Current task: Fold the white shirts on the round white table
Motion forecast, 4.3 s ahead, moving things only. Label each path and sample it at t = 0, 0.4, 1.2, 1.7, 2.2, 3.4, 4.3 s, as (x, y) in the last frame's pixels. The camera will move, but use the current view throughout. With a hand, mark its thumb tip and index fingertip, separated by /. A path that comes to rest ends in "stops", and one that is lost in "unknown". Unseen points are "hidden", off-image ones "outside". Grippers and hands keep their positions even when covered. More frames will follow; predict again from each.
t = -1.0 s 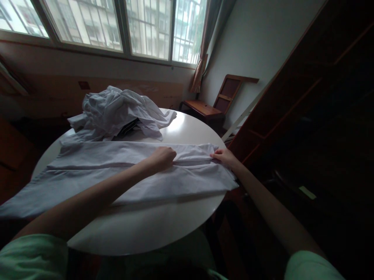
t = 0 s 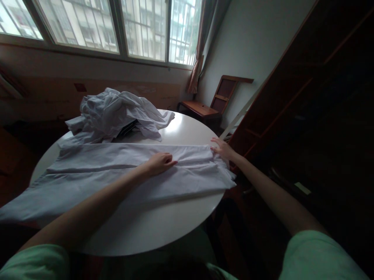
left hand: (177, 162)/(169, 165) (175, 163)/(167, 164) (172, 164)/(167, 164) (158, 169)/(146, 167) (127, 168)/(116, 171) (65, 174)/(59, 177) (148, 168)/(152, 157)
right hand: (209, 147)/(208, 143) (217, 169)/(219, 168) (229, 172)/(229, 174) (223, 172)/(225, 177) (210, 165)/(213, 165) (211, 164)/(216, 164) (161, 161)/(160, 156)

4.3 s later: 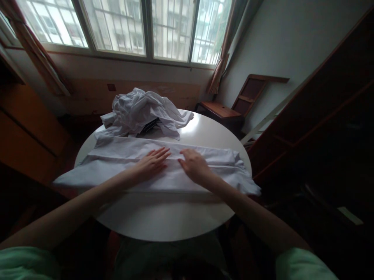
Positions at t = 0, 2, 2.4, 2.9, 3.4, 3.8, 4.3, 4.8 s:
white shirt: (164, 166) (173, 161) (168, 166) (182, 169) (195, 171) stops
left hand: (166, 165)/(170, 155) (136, 194)/(136, 190) (130, 162)/(131, 155) (152, 195)/(157, 185) (148, 189)/(162, 181) (158, 210)/(183, 203) (168, 256)/(192, 247) (186, 239)/(190, 239)

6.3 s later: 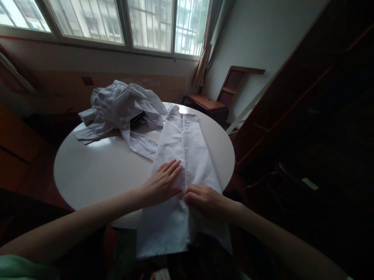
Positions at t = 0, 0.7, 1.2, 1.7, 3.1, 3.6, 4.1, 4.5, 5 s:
left hand: (180, 190)/(184, 173) (178, 176)/(186, 167) (181, 180)/(190, 173) (186, 182)/(189, 171) (185, 183)/(188, 170) (187, 187)/(187, 170) (188, 192)/(188, 170) (152, 232)/(177, 198) (142, 222)/(161, 207)
right hand: (189, 201)/(189, 206) (188, 204)/(185, 208) (182, 210)/(181, 212) (185, 240)/(186, 240) (178, 158)/(176, 149) (173, 140)/(174, 133) (199, 186)/(191, 174) (217, 211)/(204, 198) (212, 201)/(203, 194)

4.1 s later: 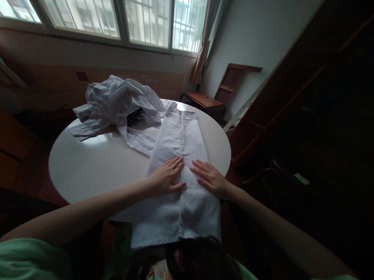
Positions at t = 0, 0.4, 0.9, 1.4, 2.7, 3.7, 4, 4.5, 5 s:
white shirt: (181, 157) (182, 158) (181, 158) (184, 142) (183, 141) (181, 141) (182, 141) (181, 144) (177, 160)
left hand: (185, 185)/(186, 165) (151, 223)/(175, 191) (141, 215)/(159, 200) (163, 132)/(166, 144) (170, 130)/(171, 133) (164, 134)/(163, 125) (160, 161)/(166, 150) (147, 147)/(148, 147) (175, 156)/(177, 145)
right hand: (196, 180)/(189, 169) (213, 203)/(201, 192) (209, 194)/(200, 187) (203, 153)/(199, 157) (203, 143)/(201, 143) (202, 141)/(199, 135) (202, 166)/(196, 154) (197, 173)/(193, 169) (222, 133)/(218, 134)

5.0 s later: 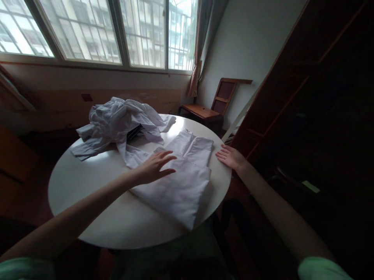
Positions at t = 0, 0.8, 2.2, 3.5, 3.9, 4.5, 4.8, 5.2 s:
white shirt: (176, 176) (175, 174) (163, 186) (164, 187) (166, 179) (172, 181) (172, 181) (168, 180)
left hand: (174, 171)/(176, 160) (184, 179)/(185, 161) (138, 163)/(143, 159) (136, 175)/(144, 166) (153, 137)/(155, 138) (163, 155)/(160, 147) (159, 160)/(153, 159) (152, 151)/(148, 150)
right hand: (220, 145)/(216, 146) (199, 125)/(198, 122) (187, 204)/(176, 196) (189, 207)/(185, 201) (197, 152)/(195, 149) (199, 154)/(203, 154) (191, 177)/(194, 175) (188, 179)/(185, 174)

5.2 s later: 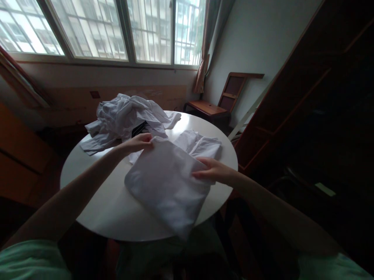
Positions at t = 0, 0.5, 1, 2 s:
white shirt: (172, 177) (157, 175) (145, 173) (145, 170)
right hand: (193, 177)/(190, 172) (136, 234)/(124, 213) (178, 166)/(179, 160) (219, 168)/(214, 168)

